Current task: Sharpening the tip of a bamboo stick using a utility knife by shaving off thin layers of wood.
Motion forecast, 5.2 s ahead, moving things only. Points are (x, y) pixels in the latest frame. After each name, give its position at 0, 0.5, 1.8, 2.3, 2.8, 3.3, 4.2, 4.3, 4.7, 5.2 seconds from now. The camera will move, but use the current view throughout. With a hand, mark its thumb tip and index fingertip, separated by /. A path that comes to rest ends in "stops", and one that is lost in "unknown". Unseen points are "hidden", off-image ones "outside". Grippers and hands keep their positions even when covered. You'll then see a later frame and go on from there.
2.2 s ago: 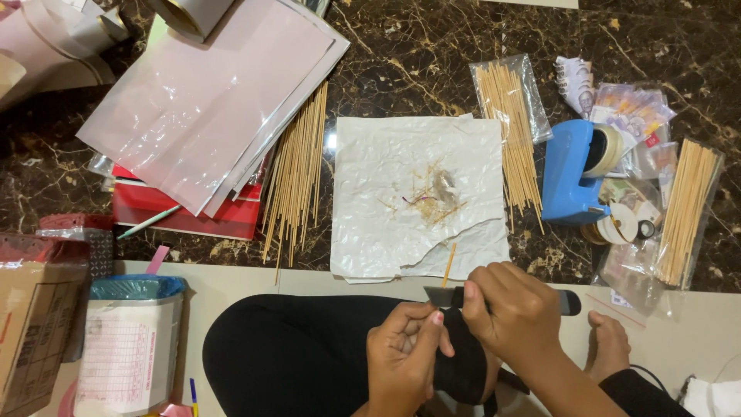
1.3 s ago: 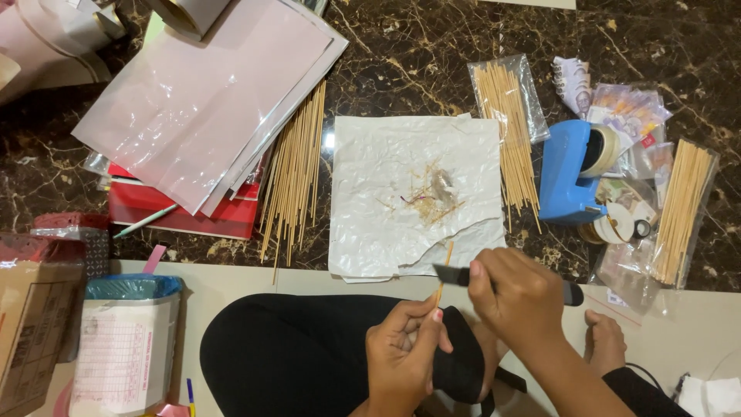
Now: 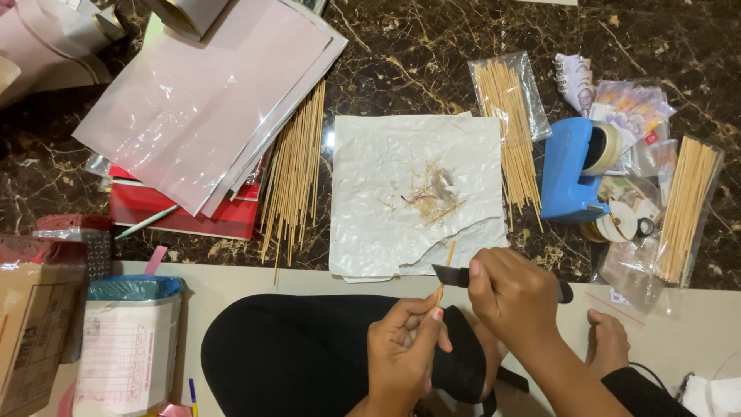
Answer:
black utility knife: (501, 283) (504, 280) (512, 275) (521, 258) (507, 253) (495, 249) (512, 264) (520, 260) (518, 281) (500, 317)
thin bamboo stick: (437, 305) (437, 305) (441, 308) (446, 311) (445, 308) (438, 304) (451, 320) stops
left hand: (439, 316)/(444, 304) (437, 316)/(441, 308) (434, 317)/(446, 306) (439, 322)/(451, 311) (441, 319)/(449, 308) (436, 311)/(439, 303) (449, 330)/(454, 308) (455, 339)/(458, 313) (450, 346)/(457, 324) (445, 350)/(450, 344)
right hand: (480, 260)/(479, 277) (483, 256)/(482, 270) (491, 250)/(491, 262) (506, 232)/(503, 247) (462, 259)/(456, 245) (456, 251)/(460, 226) (472, 255)/(467, 241) (483, 251)/(477, 235) (579, 330)/(496, 283) (470, 311)/(471, 312)

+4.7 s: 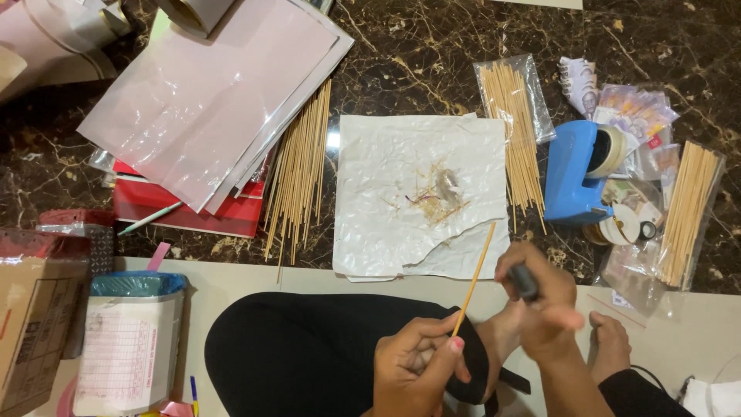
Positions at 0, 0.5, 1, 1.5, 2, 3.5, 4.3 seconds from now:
black utility knife: (523, 281) (506, 318) (513, 309) (513, 306) (513, 308) (523, 288) (479, 243)
thin bamboo stick: (455, 331) (455, 326) (452, 330) (449, 325) (447, 327) (449, 328) (420, 313)
left hand: (454, 347)/(461, 324) (450, 350)/(455, 345) (453, 346)/(456, 336) (450, 342)/(454, 329) (448, 342)/(453, 327) (453, 338)/(456, 325) (428, 273)/(432, 268)
right hand: (585, 331)/(500, 284) (475, 312)/(476, 312) (491, 293)/(488, 305) (490, 288)/(488, 302) (494, 288)/(490, 303) (502, 262)/(500, 280) (461, 221)/(466, 222)

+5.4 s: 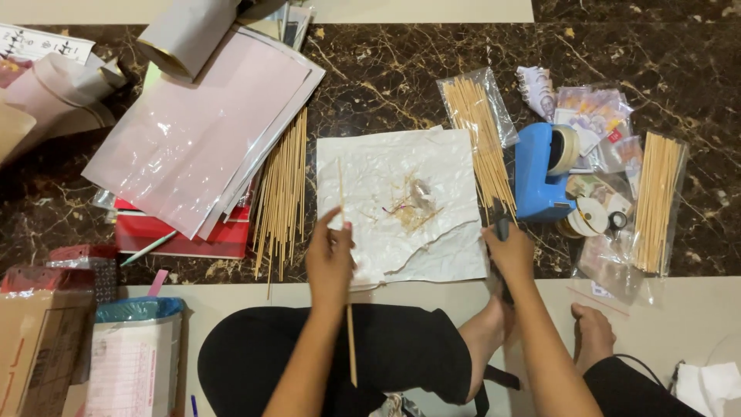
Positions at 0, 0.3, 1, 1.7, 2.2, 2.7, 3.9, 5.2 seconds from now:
black utility knife: (504, 243) (500, 225) (456, 256) (509, 257) (496, 271) (485, 291) (491, 268) (475, 285)
thin bamboo stick: (346, 273) (307, 186) hidden hidden hidden hidden hidden hidden
thin bamboo stick: hidden (482, 181) (306, 209) (446, 339) (426, 310) (433, 309) (421, 299) (415, 296)
left hand: (344, 225)/(337, 211) (308, 195)/(304, 179) (292, 203)/(295, 198) (430, 313)/(439, 279) (431, 304)/(439, 297) (432, 318)/(428, 315) (422, 307)/(426, 301) (414, 305)/(415, 295)
right hand: (485, 230)/(493, 234) (487, 225)/(494, 224) (443, 232)/(430, 234) (494, 242)/(492, 234) (564, 259)/(468, 270) (457, 278)/(463, 289) (467, 248)/(470, 264) (445, 270)/(450, 279)

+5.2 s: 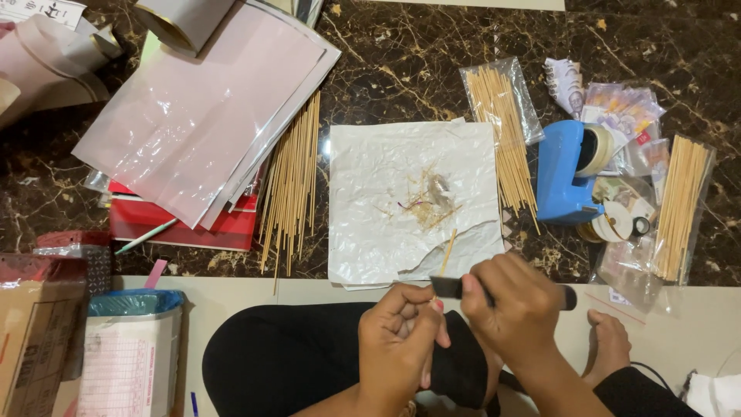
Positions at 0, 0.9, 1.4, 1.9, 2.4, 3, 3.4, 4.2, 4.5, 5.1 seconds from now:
black utility knife: (502, 292) (514, 281) (521, 269) (509, 291) (514, 285) (519, 269) (509, 299) (509, 293) (506, 287) (497, 291)
left hand: (435, 311)/(435, 300) (443, 316)/(448, 310) (445, 317)/(449, 311) (442, 308)/(447, 303) (444, 313)/(449, 309) (445, 311)/(447, 313) (439, 308)/(446, 306) (440, 309)/(453, 303) (437, 303)/(451, 302) (432, 296)/(435, 296)
right hand: (470, 275)/(475, 284) (485, 257)/(488, 275) (496, 243)/(499, 256) (478, 268)/(483, 286) (483, 259)/(487, 276) (495, 239)/(496, 258) (475, 276)/(483, 292) (478, 268)/(483, 286) (474, 260)/(480, 279) (460, 270)/(469, 284)

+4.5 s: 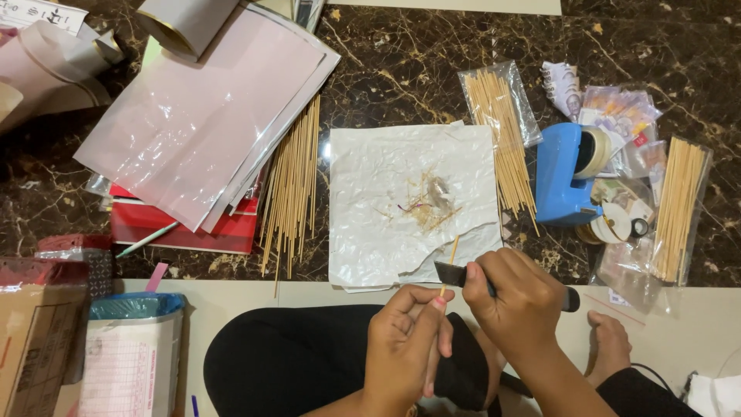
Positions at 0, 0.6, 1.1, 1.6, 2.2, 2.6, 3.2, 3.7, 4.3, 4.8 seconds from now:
black utility knife: (506, 287) (496, 291) (512, 248) (424, 320) (344, 237) (378, 232) (550, 260) (605, 274) (487, 296) (550, 273)
thin bamboo stick: (441, 295) (437, 292) (447, 294) (369, 296) (311, 203) hidden hidden hidden hidden hidden
thin bamboo stick: hidden hidden hidden hidden hidden hidden (520, 202) (533, 206) (345, 232) (456, 355)
left hand: (437, 303)/(451, 302) (433, 296)/(435, 296) (448, 303)/(455, 304) (342, 214)/(347, 206) (282, 194)/(271, 198) (290, 198)/(277, 199) (326, 204)/(317, 199) (327, 203)/(322, 195) (377, 247)/(383, 242) (430, 334)/(441, 341)
right hand: (474, 261)/(480, 279) (460, 270)/(469, 284) (488, 218)/(495, 238) (393, 327)/(383, 320) (316, 237)/(320, 225) (350, 224)/(356, 212) (534, 238)/(542, 239) (571, 283)/(573, 266) (445, 301)/(434, 285) (520, 261)/(516, 244)

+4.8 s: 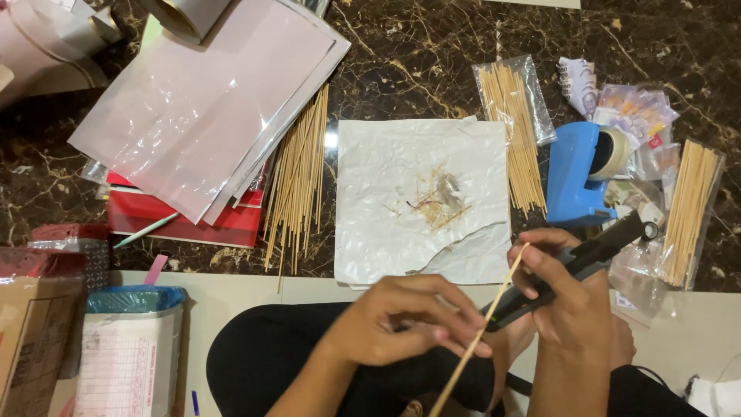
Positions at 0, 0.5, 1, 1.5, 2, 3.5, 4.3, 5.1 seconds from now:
black utility knife: (564, 270) (551, 275) (504, 299) (490, 279) (472, 236) (441, 265) stops
thin bamboo stick: (469, 351) (457, 321) (467, 314) (459, 301) (415, 333) (423, 348) stops
left hand: (446, 332)/(459, 340) (463, 311)/(484, 307) (467, 324)/(474, 319) (462, 310)/(472, 301) (424, 259)/(429, 252) (416, 262)/(420, 261) stops
right hand: (533, 257)/(530, 238) (520, 254)/(519, 268) (484, 265)/(498, 294) (487, 240)/(495, 273) (444, 236)/(465, 221) (428, 259)/(422, 254) stops

